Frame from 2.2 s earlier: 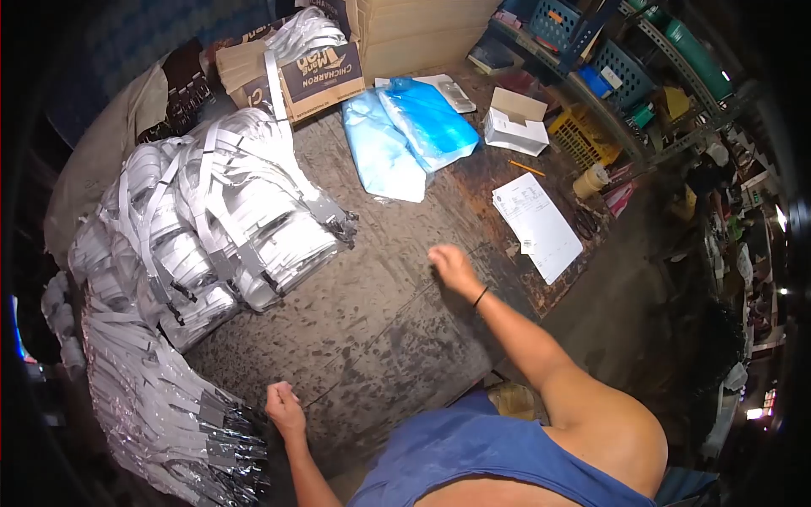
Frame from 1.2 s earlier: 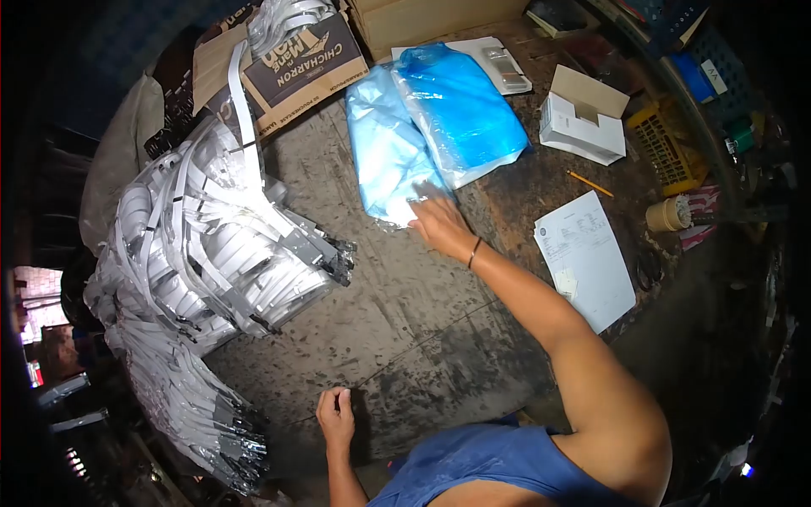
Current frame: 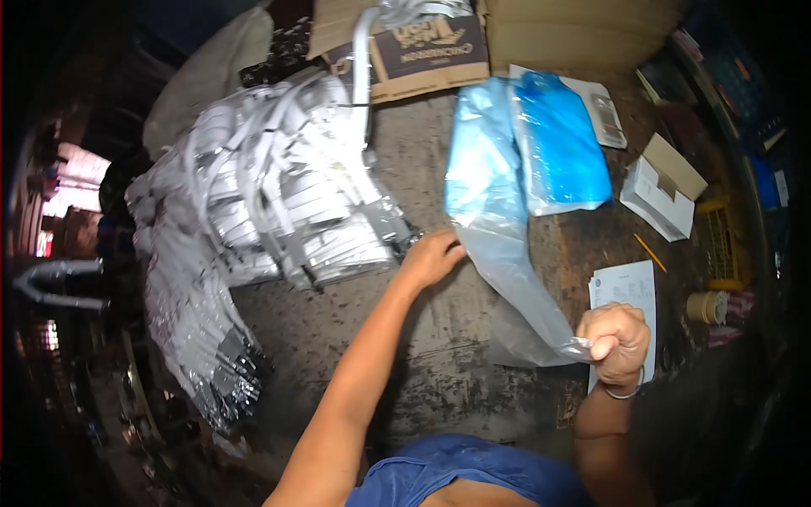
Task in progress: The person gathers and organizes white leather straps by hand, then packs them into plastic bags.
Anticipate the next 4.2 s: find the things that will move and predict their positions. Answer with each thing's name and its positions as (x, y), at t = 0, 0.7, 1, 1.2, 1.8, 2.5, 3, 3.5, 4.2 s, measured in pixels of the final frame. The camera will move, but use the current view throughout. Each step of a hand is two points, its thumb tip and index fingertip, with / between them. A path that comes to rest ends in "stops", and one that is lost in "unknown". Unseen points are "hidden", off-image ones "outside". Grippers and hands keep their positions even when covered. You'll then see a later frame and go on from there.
clear plastic bag: (513, 279) (292, 453) (242, 465) (262, 471) (307, 445) (270, 460) (400, 359) (590, 170) (581, 190)
left hand: (463, 259)/(462, 240) (265, 402)/(281, 404) (254, 448)/(254, 437) (222, 432)/(225, 433) (269, 358)/(265, 356) (209, 411)/(215, 406) (403, 449)/(418, 440) (343, 441)/(340, 426) (224, 394)/(228, 390)
right hand: (595, 350)/(587, 347) (296, 426)/(315, 429) (251, 442)/(260, 442) (278, 426)/(291, 429) (306, 457)/(315, 462) (402, 480)/(438, 453) (452, 386)/(449, 375) (608, 201)/(610, 175) (399, 320)/(393, 308)

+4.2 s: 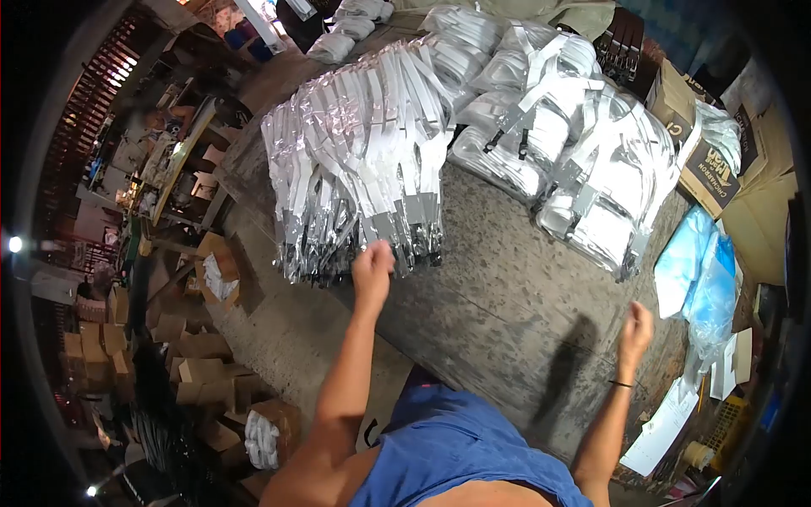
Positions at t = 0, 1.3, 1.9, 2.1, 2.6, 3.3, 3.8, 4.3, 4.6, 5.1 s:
single white strap: hidden (459, 204) (532, 257) (545, 261) (566, 239) (560, 230) (550, 221) (545, 220) (525, 214) (525, 184)
bundle of white straps: (640, 150) (640, 150) (640, 150) (640, 150) (640, 150) (650, 167) (654, 164) (655, 154) (676, 103) (689, 37)
left hand: (387, 247)/(388, 246) (474, 243)/(480, 239) (533, 283)/(537, 277) (546, 281)/(548, 276) (570, 233)/(574, 216) (565, 245)/(567, 235) (554, 244)/(558, 228) (553, 249)/(559, 230) (547, 234)/(553, 217) (551, 185)/(555, 177)
right hand: (632, 313)/(634, 303) (496, 267)/(499, 263) (546, 305)/(540, 311) (557, 304)/(549, 308) (605, 279)/(598, 281) (643, 197)/(653, 195) (657, 199)/(654, 195) (653, 194)/(656, 190) (690, 107)/(695, 110) unknown

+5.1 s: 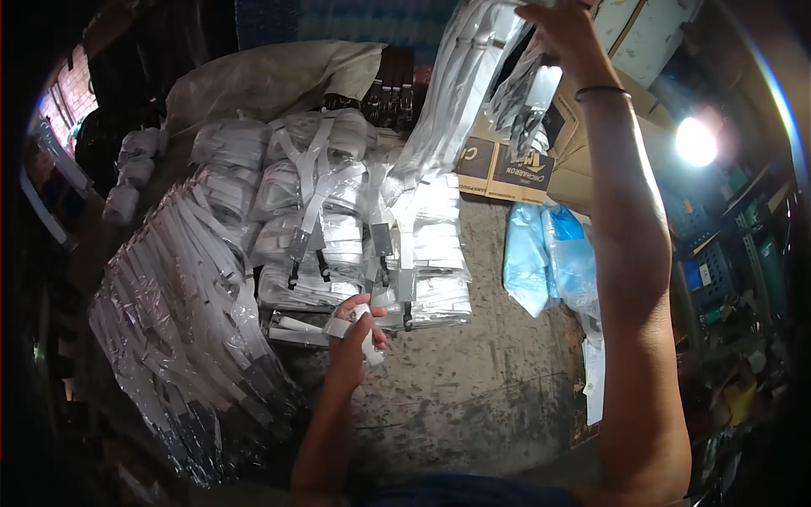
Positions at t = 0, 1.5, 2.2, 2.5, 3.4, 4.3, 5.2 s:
bundle of white straps: (475, 63) (432, 421) (495, 437) (531, 456) (601, 457) (636, 416) (640, 408)
left hand: (368, 316)/(367, 300) (457, 436)/(449, 395) (535, 460)/(508, 383) (562, 482)/(563, 405) (623, 502)/(659, 425) (678, 434)/(679, 376) (670, 420)/(691, 342)
right hand: (526, 12)/(525, 2) (469, 442)/(498, 410) (527, 444)/(550, 410) (569, 466)/(590, 443) (611, 469)/(637, 427) (645, 431)/(674, 366) (660, 396)/(688, 365)

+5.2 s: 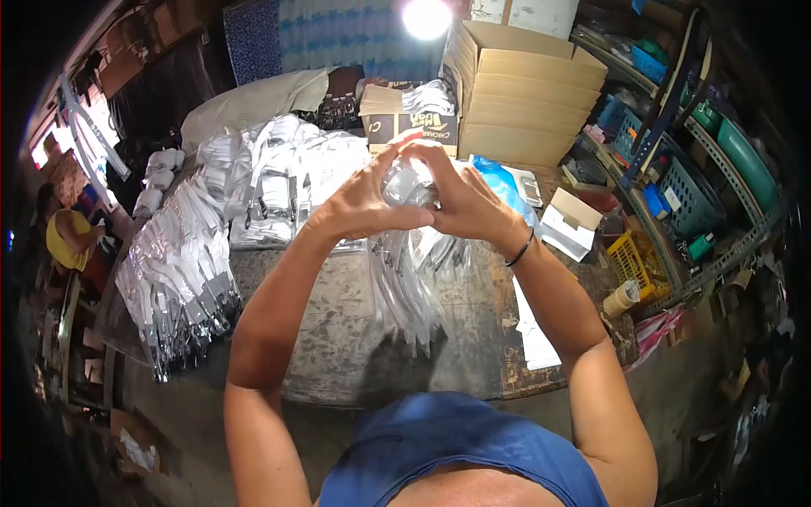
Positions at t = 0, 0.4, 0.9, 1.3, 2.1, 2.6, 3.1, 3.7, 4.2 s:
bundle of white straps: (408, 228) (401, 244) (422, 219) (454, 233) (434, 219) (403, 197) (377, 193) (318, 197) (290, 205)
left hand: (425, 221)/(416, 135) (434, 228)/(422, 164) (377, 250)/(412, 206) (440, 283)/(461, 234) (440, 268)/(443, 234) (399, 262)/(403, 214) (378, 252)/(378, 212) (349, 246)/(343, 202) (344, 252)/(343, 213)
right hand: (422, 207)/(408, 150) (424, 205)/(407, 164) (427, 154)/(422, 103) (433, 175)/(415, 125) (434, 152)/(417, 110) (418, 142)/(457, 75) (395, 135)/(415, 61) (296, 150)/(273, 90) (252, 141)/(213, 112)

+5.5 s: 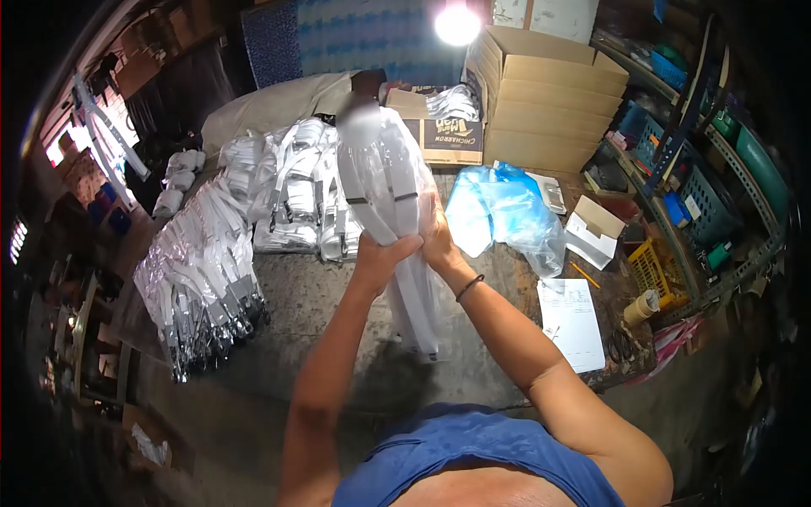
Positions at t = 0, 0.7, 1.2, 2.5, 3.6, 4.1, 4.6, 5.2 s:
bundle of white straps: (390, 209) (362, 200) (378, 171) (385, 238) (359, 234) (354, 233) (350, 226) (348, 221)
left hand: (415, 239)/(409, 217) (390, 228)/(376, 201) (416, 224)/(400, 192) (426, 284)/(413, 253) (398, 282)/(395, 247) (405, 274)/(387, 231) (392, 268)/(376, 232) (390, 258)/(377, 226)
right hand: (428, 190)/(419, 172) (442, 170)/(424, 159) (475, 270)/(413, 288) (455, 273)/(451, 269) (436, 255)/(428, 248) (417, 240)/(415, 232) (416, 256)/(413, 252) (414, 251)/(421, 241)

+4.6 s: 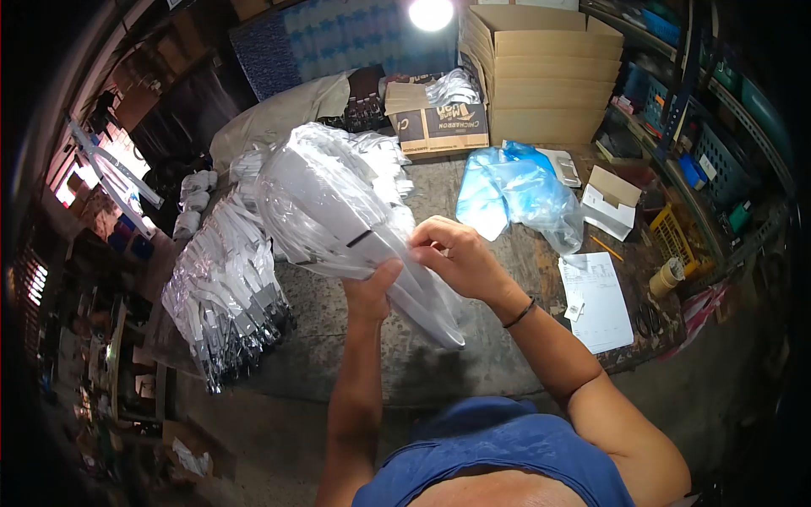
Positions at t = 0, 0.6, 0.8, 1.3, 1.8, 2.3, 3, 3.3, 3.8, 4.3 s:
bundle of white straps: (348, 228) (346, 223) (339, 204) (379, 249) (413, 246) (439, 246) (465, 248) (474, 253) (474, 269) (466, 275)
left hand: (394, 263)/(377, 229) (393, 254)/(378, 224) (391, 239)/(374, 206) (438, 291)/(447, 262) (446, 320)/(446, 295) (462, 332)/(460, 290) (487, 317)/(481, 277) (498, 311)/(489, 278) (493, 314)/(485, 292) (482, 308)/(473, 292)
right hand: (416, 250)/(413, 246) (413, 245)/(420, 234) (456, 265)/(453, 264) (528, 246)/(476, 234) (531, 250)/(472, 242) (518, 261)/(477, 253) (518, 266)/(473, 263) (518, 272)/(472, 268) (511, 278)/(475, 284) (502, 283)/(470, 293)

